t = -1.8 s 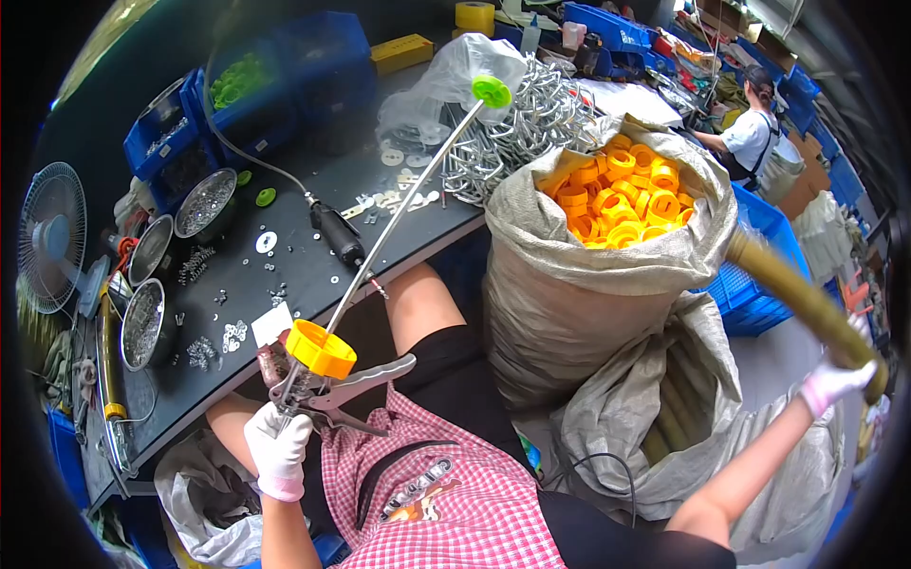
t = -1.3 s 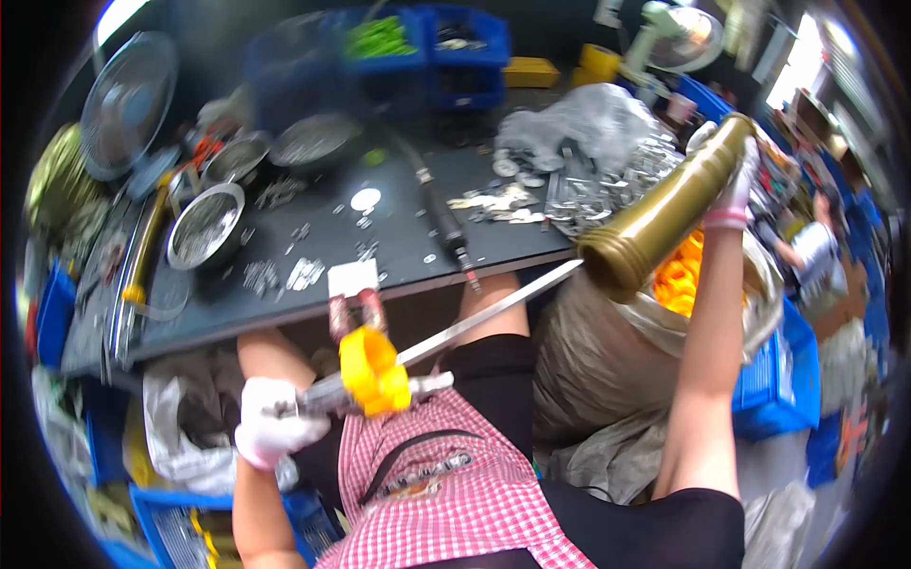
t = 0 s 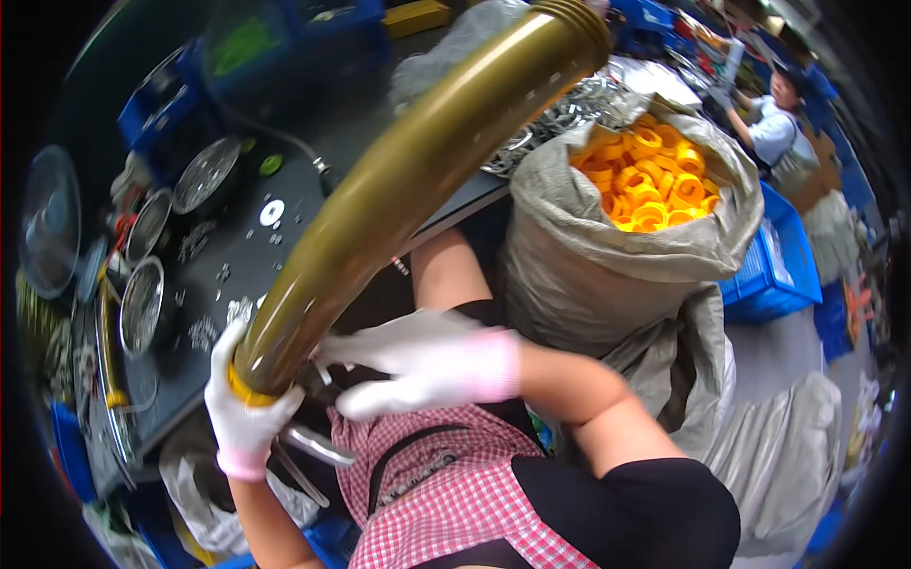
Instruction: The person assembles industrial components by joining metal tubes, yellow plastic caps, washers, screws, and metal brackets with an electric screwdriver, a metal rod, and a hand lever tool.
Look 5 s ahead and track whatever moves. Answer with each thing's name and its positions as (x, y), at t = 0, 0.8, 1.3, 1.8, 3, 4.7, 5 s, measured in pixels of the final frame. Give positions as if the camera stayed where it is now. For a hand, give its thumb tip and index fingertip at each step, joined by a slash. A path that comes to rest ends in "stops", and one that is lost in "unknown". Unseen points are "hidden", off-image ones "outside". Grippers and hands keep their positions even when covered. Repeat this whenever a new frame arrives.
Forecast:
caulking gun handle with yellow collar and plunger rod: (270, 405) (271, 440) (228, 502) (221, 504) (236, 501) hidden outside
olive metal tube: (399, 192) (386, 274) (329, 361) (325, 382) (347, 373) outside outside
yellow plastic end cap: hidden (645, 117) (455, 227) (465, 272) (441, 262) (310, 559) outside
left hand: (289, 393)/(242, 327) (288, 430)/(248, 388) (253, 498)/(221, 445) (248, 509)/(230, 453) (265, 503)/(248, 452) outside outside
right hand: (362, 381)/(358, 355) (648, 123)/(647, 104) (483, 286)/(414, 210) (464, 294)/(408, 241) (463, 275)/(405, 194) (299, 564)/outside outside

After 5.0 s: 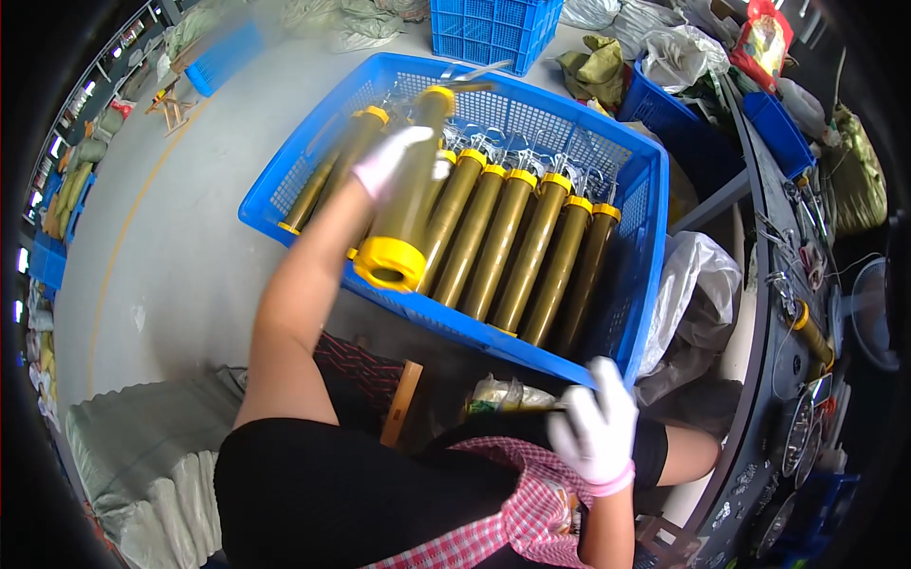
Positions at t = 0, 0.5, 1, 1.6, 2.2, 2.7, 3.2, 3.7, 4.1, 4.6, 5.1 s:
caulking gun handle with yellow collar and plunger rod: (444, 91) (408, 106) (405, 104) (403, 113) (399, 110) (420, 115) hidden hidden hidden hidden hidden
olive metal tube: (410, 185) (374, 180) (371, 175) (370, 174) (365, 174) (374, 180) hidden hidden hidden hidden hidden
yellow plastic end cap: (389, 263) (342, 262) (344, 252) hidden hidden hidden hidden hidden hidden hidden hidden
bare metal lever handle: hidden hidden hidden hidden hidden hidden hidden (746, 344) (715, 515) (688, 493) (709, 402)
small metal spring: hidden hidden hidden hidden hidden hidden hidden hidden hidden (776, 460) (763, 491)
left hand: (429, 132)/(440, 148) (386, 170)/(377, 135) (381, 177)/(355, 152) (380, 181)/(359, 151) (356, 223)/(371, 171) (417, 168)/(428, 145) unknown
right hand: (566, 412)/(566, 395) (648, 406)/(656, 371) (650, 432)/(657, 400) (649, 444)/(659, 413) (654, 474)/(666, 445) (629, 516)/(651, 495) (598, 537)/(619, 528) (627, 532)/(644, 522) (674, 524)/(684, 513) (675, 518)/(659, 525) (760, 437)/(753, 437)

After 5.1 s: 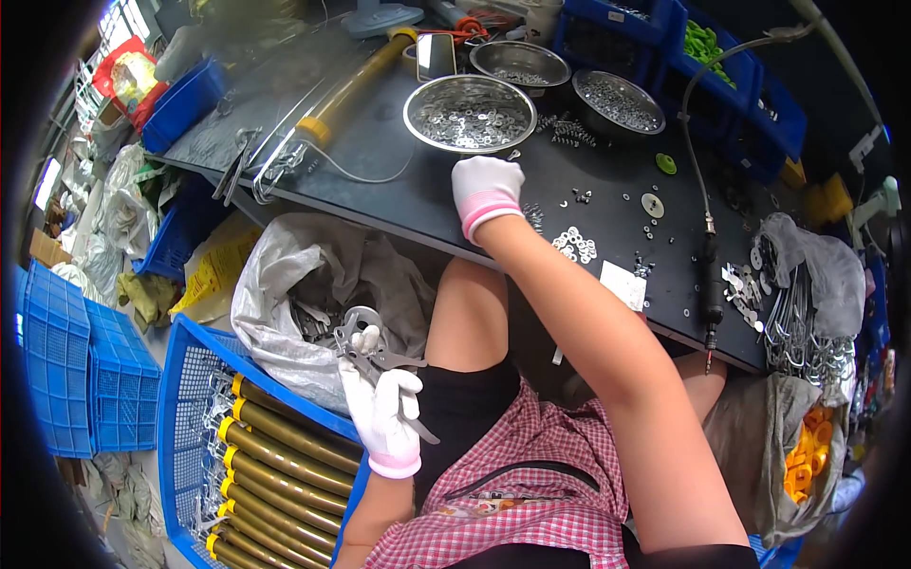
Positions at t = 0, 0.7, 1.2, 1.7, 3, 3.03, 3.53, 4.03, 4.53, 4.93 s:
bare metal lever handle: (373, 356) (557, 297) (607, 312) (631, 323) (605, 292) (610, 291) (619, 305) (622, 316) (634, 329) (522, 334)
small metal spring: (522, 236) (594, 334) (643, 354) (660, 360) (627, 318) (633, 319) hidden hidden hidden hidden
flat metal release tab: hidden hidden hidden hidden (707, 239) (693, 260) (619, 373) (624, 384) (630, 362) (527, 371)
left hand: (394, 376)/(355, 332) (565, 344)/(551, 303) (608, 359)/(602, 319) (610, 365)/(613, 334) (592, 326)/(596, 303) (602, 322)/(606, 302) (599, 329)/(610, 313) (602, 343)/(613, 325) (619, 366)/(619, 345) (546, 394)/(520, 333)
right hand: (467, 180)/(469, 187) (581, 341)/(593, 318) (639, 347)/(631, 332) (630, 362)/(640, 353) (728, 250)/(733, 249) (712, 271)/(717, 266) (628, 352)/(609, 371) (636, 366)/(625, 375) (623, 371)/(620, 369) (590, 235)/(580, 240)

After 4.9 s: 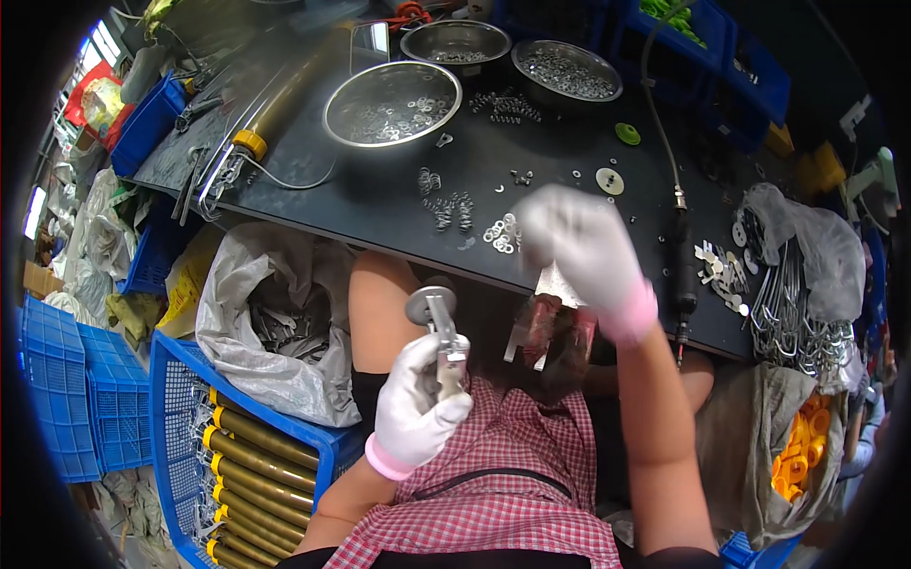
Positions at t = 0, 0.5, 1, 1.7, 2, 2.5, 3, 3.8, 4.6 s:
bare metal lever handle: (443, 339) (394, 343) (390, 340) (415, 295) (513, 297) (592, 351) (567, 361) (524, 351) (583, 365)
flat metal release tab: (450, 378) (406, 369) (402, 370) hidden hidden hidden hidden hidden hidden
small metal drive plate: (444, 139) hidden hidden (457, 199) hidden hidden hidden hidden hidden
hooked metal rod: hidden hidden hidden hidden hidden hidden hidden (746, 387) (689, 435)
left hand: (468, 404)/(445, 336) (423, 383)/(398, 342) (420, 383)/(387, 336) (423, 336)/(400, 278) (505, 350)/(549, 314) (564, 400)/(622, 381) (539, 397)/(574, 363) (509, 390)/(524, 342) (554, 403)/(592, 361)
right hand: (513, 223)/(505, 229) (447, 145)/(449, 134) (436, 144)/(452, 139) (480, 212)/(470, 198) (564, 335)/(565, 324) (628, 394)/(639, 376) (785, 316)/(789, 324) (772, 386)/(766, 368) (621, 502)/(630, 489)

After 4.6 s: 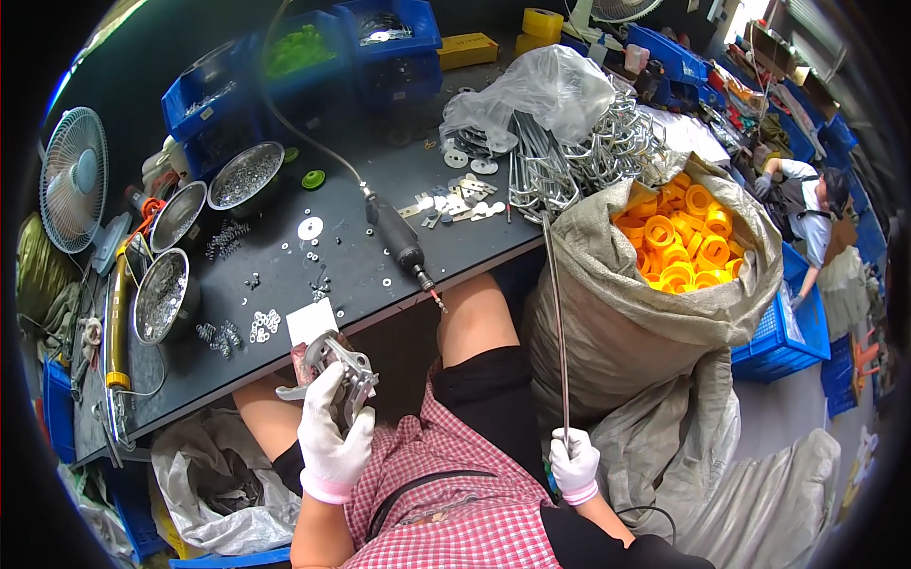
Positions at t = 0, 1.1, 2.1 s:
bare metal lever handle: (346, 373) (269, 344) (305, 381)
hooked metal rod: (559, 334) (377, 361) (340, 383)
left hand: (359, 413)/(341, 366) (297, 373)/(266, 338) (333, 418)/(301, 381)
right hand: (554, 433)/(554, 416) (458, 395)/(426, 373) (353, 394)/(350, 395)

